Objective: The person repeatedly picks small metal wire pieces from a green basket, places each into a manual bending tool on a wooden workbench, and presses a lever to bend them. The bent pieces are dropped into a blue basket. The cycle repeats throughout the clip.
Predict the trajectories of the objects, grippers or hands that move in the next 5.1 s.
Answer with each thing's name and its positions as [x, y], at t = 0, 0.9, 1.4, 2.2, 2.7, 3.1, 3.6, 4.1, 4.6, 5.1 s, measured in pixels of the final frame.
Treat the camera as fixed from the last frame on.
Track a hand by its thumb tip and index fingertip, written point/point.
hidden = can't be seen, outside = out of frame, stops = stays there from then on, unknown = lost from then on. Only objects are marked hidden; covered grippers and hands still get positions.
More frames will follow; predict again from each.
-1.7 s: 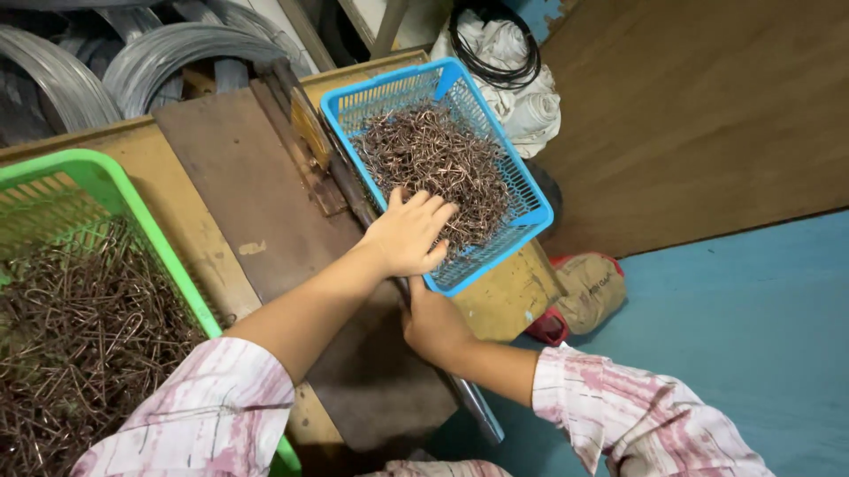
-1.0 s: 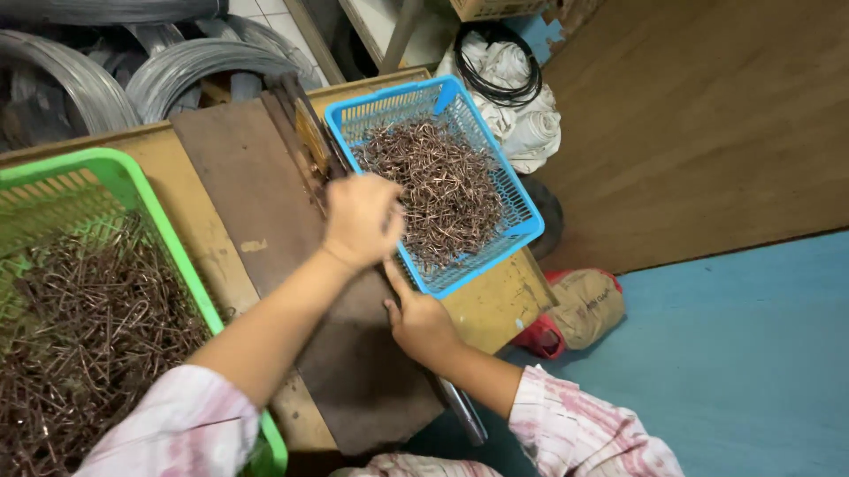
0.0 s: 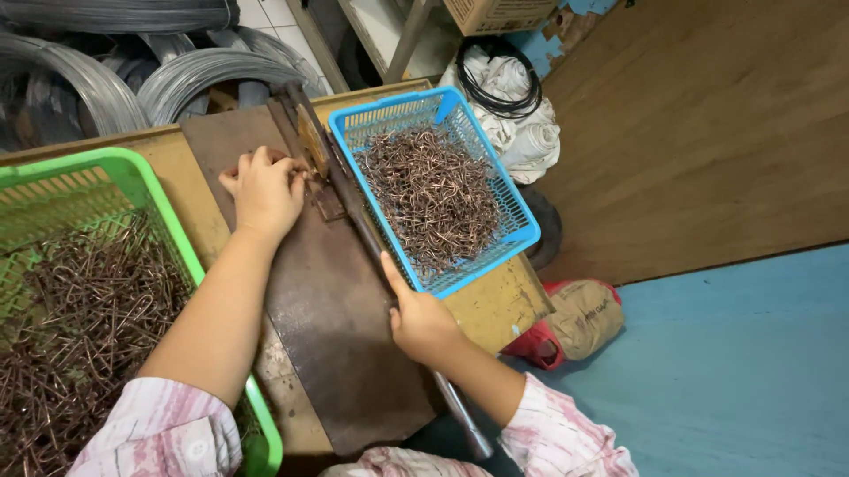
small copper wire piece: [314, 174] [324, 189] [350, 207] hidden hidden hidden hidden hidden hidden hidden
left hand: [300, 180]/[300, 174] [302, 203]/[300, 201] [330, 211]/[330, 212] [314, 220]/[240, 128] [255, 333]/[175, 267] [220, 305]/[119, 267] [157, 358]/[149, 315] [115, 320]/[124, 305] [64, 309]/[57, 286] [72, 301]/[65, 285]
right hand: [394, 315]/[384, 256] [394, 316]/[385, 258] [392, 316]/[383, 261] [395, 315]/[385, 261] [385, 316]/[383, 260] [391, 305]/[390, 250] [391, 297]/[392, 241] stops

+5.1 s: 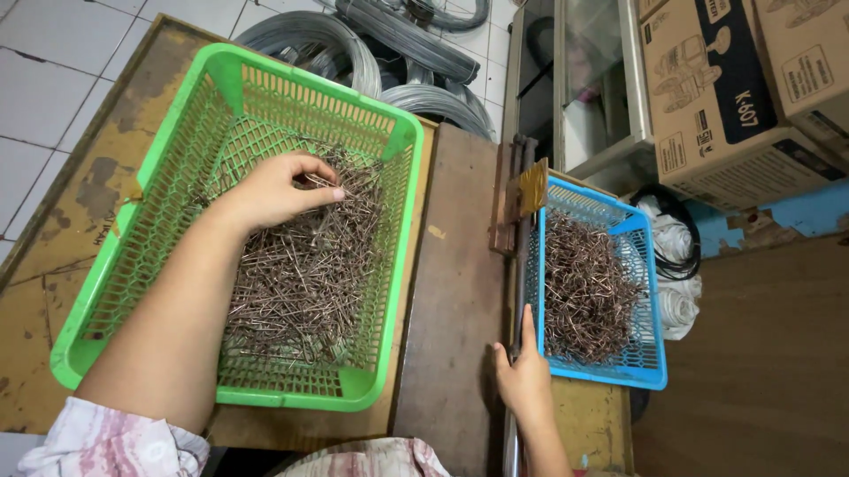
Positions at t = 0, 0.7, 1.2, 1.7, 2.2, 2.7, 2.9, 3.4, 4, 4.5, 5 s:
metal lever bar of the bending tool: [519, 294] [518, 297] [517, 297] [517, 298] [517, 298] [518, 303] [516, 306] [521, 312] [545, 308] [544, 305] [536, 306]
small copper wire piece: hidden hidden [327, 183] [338, 187] [353, 190] [376, 209] [410, 206] [477, 225] [483, 214] [499, 213] [504, 215]
left hand: [337, 199]/[333, 186] [335, 201]/[337, 193] [318, 164]/[327, 177] [335, 200]/[349, 182] [346, 200]/[354, 191] [368, 227]/[373, 205] [390, 240]/[394, 217] [457, 233]/[464, 228] [468, 212]/[474, 207] [487, 214]/[494, 206] [491, 216]/[499, 209]
right hand: [501, 351]/[532, 308] [500, 352]/[532, 310] [499, 352]/[531, 310] [501, 354]/[532, 311] [505, 358]/[530, 309] [497, 355]/[525, 310] [500, 349]/[524, 312] [502, 362]/[528, 319] [528, 363]/[546, 315] [525, 363]/[547, 315] [512, 358]/[539, 308]

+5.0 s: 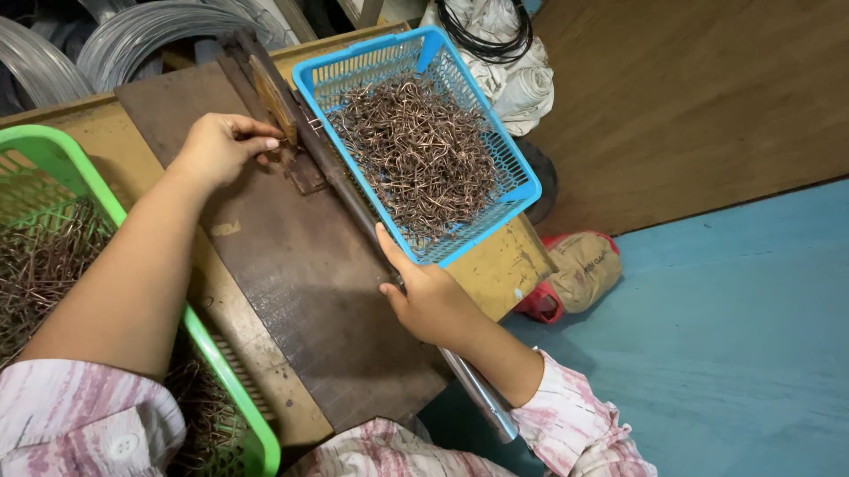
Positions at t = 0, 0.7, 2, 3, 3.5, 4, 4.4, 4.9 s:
metal lever bar of the bending tool: [365, 223] [362, 224] [382, 250] [344, 188] [344, 191] [345, 195] [367, 235] [366, 231]
left hand: [276, 148]/[279, 133] [275, 147]/[279, 132] [422, 206]/[420, 164] [424, 213]/[421, 176] [420, 215]/[422, 175] [419, 216]/[420, 180] [278, 152]/[255, 133] [275, 146]/[271, 144]
right hand: [378, 288]/[370, 221] [385, 289]/[377, 226] [377, 292]/[389, 246] [384, 286]/[392, 250] [385, 284]/[393, 257] [387, 285]/[393, 251] [380, 292]/[379, 233] [386, 290]/[377, 232]

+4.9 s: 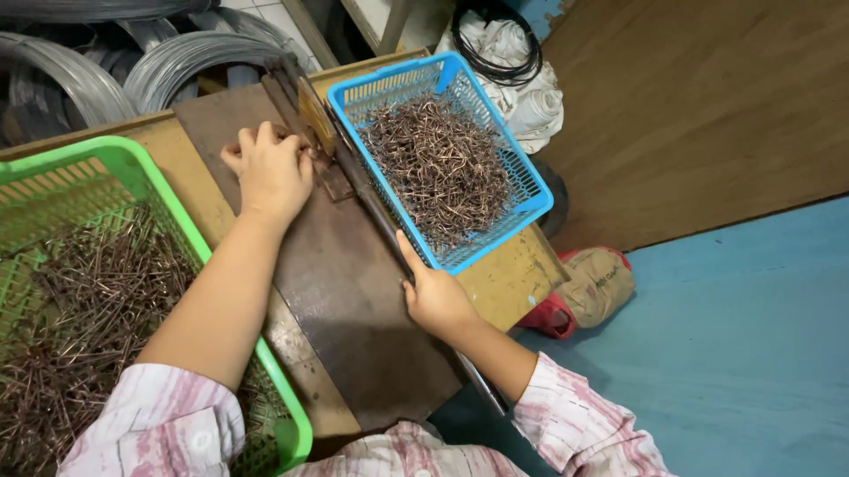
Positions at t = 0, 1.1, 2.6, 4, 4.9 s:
metal lever bar of the bending tool: [390, 235] [394, 235] [391, 236] [390, 236] [392, 199]
small copper wire piece: [316, 154] [345, 190] [371, 192] hidden hidden
left hand: [307, 156]/[303, 153] [331, 212]/[330, 204] [372, 227]/[369, 213] [370, 266]/[334, 185] [205, 322]/[124, 274]
right hand: [407, 290]/[400, 235] [412, 292]/[408, 233] [408, 290]/[402, 239] [410, 290]/[403, 238] [413, 257]/[409, 203]

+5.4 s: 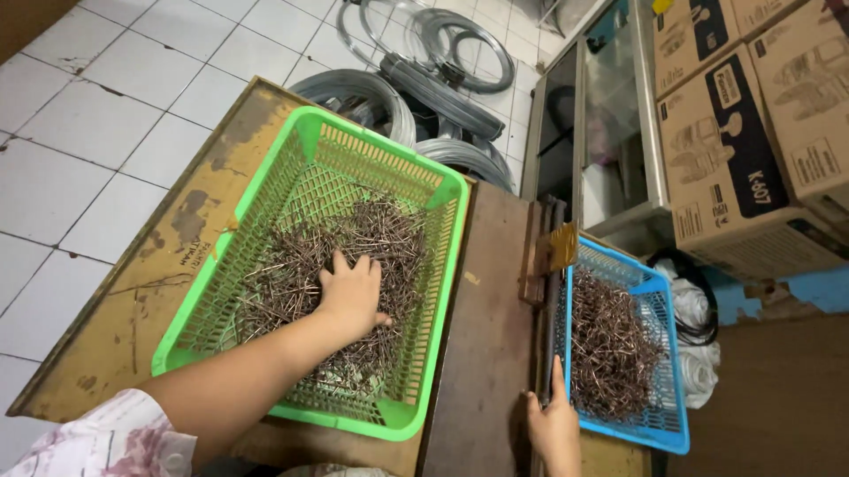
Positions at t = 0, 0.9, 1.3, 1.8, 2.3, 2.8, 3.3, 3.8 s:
small copper wire piece: hidden hidden hidden hidden [381, 270] [399, 283] [391, 272] [398, 292]
left hand: [392, 324]/[371, 259] [385, 270]/[370, 266] [378, 255]/[373, 254] [393, 262]/[401, 256] [382, 258]/[384, 245] [387, 276]/[377, 280] [383, 276]/[392, 278] [385, 297]/[396, 298]

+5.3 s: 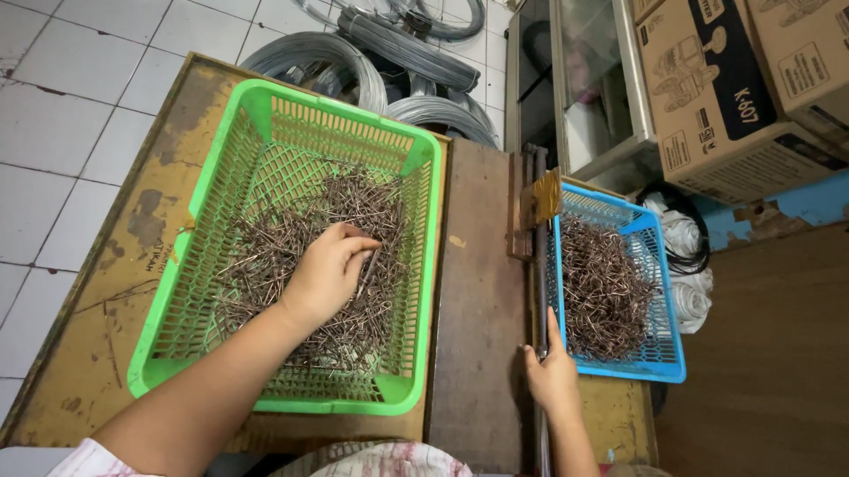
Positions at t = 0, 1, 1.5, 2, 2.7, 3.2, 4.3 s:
left hand: [361, 257]/[374, 247] [354, 258]/[368, 224] [353, 267]/[364, 230] [347, 268]/[356, 251] [358, 256]/[368, 238] [360, 238]/[365, 225] [351, 262]/[348, 260]

